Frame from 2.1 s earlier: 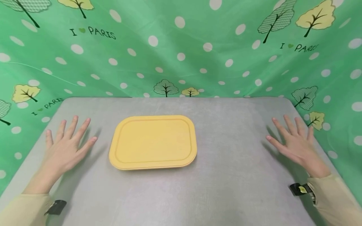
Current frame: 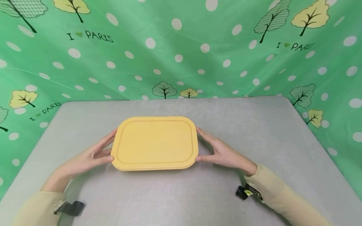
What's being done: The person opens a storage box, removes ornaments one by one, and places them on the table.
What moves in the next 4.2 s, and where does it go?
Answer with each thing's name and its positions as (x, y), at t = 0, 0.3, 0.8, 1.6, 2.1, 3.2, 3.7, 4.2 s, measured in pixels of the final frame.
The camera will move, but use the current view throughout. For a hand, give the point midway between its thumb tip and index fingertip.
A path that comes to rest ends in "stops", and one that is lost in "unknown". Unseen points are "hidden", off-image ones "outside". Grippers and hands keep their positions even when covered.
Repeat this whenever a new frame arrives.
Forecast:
yellow box lid: (155, 143) (155, 142) (154, 140) (144, 138) (129, 135) (75, 137) (59, 143) (61, 147)
left hand: (111, 145) (111, 148) (111, 146) (97, 143) (82, 140) (28, 143) (10, 150) (14, 154)
right hand: (194, 143) (194, 144) (194, 143) (184, 142) (168, 135) (110, 136) (90, 150) (82, 161)

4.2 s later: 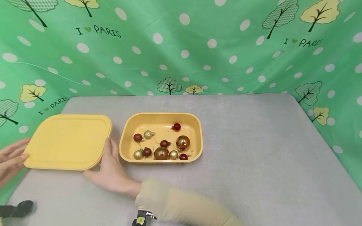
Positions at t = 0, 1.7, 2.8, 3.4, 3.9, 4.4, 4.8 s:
yellow box lid: (69, 141) (84, 147) stops
large shiny gold ornament: (183, 143) (183, 143) (183, 143) (180, 138) (176, 137) (181, 128) (195, 121)
right hand: (91, 154) (109, 164) (173, 139) (174, 134) (171, 136) (176, 127) (192, 119)

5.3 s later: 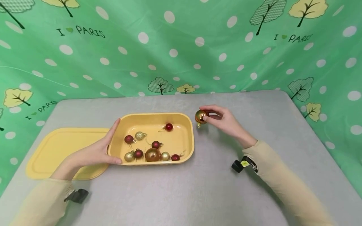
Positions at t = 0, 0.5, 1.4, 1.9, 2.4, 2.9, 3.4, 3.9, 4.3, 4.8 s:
large shiny gold ornament: (201, 117) (208, 112) (208, 110) (212, 110) stops
right hand: (200, 113) (206, 108) (205, 105) (211, 98) (202, 103) (183, 117) (167, 133) (160, 153) (160, 160) (156, 157)

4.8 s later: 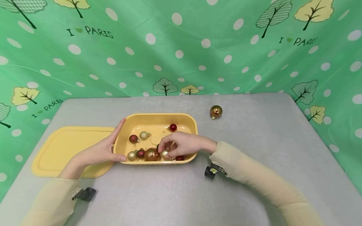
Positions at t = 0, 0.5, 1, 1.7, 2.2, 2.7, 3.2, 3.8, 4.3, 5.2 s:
small pale gold ornament: (165, 154) (167, 147) (176, 140) (198, 127) (213, 115) (221, 111) (227, 111) (225, 112) (224, 113) hidden
right hand: (160, 157) (162, 149) (172, 141) (196, 126) (213, 114) (221, 110) (227, 109) (225, 110) (225, 109) (212, 113)

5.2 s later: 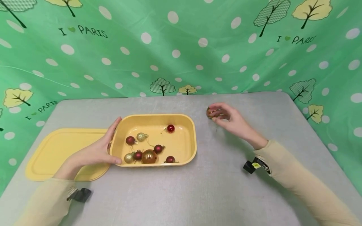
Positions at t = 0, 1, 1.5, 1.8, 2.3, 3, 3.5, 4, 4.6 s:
small shiny red ornament: (170, 160) (170, 160) (170, 160) (170, 160) (164, 154) (173, 140) (183, 130) (197, 127) (212, 124)
right hand: (209, 113) (168, 149) (167, 160) (167, 163) (162, 157) (171, 142) (179, 133) (194, 125) (211, 125)

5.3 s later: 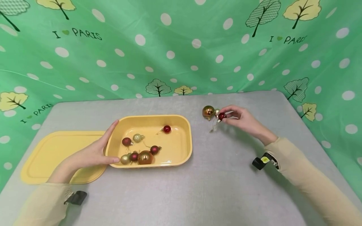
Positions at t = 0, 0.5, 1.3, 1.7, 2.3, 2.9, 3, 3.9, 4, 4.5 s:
right hand: (220, 117) (224, 114) (223, 114) (222, 112) (221, 110) (223, 111) (223, 111) (221, 105) (218, 105) (200, 115)

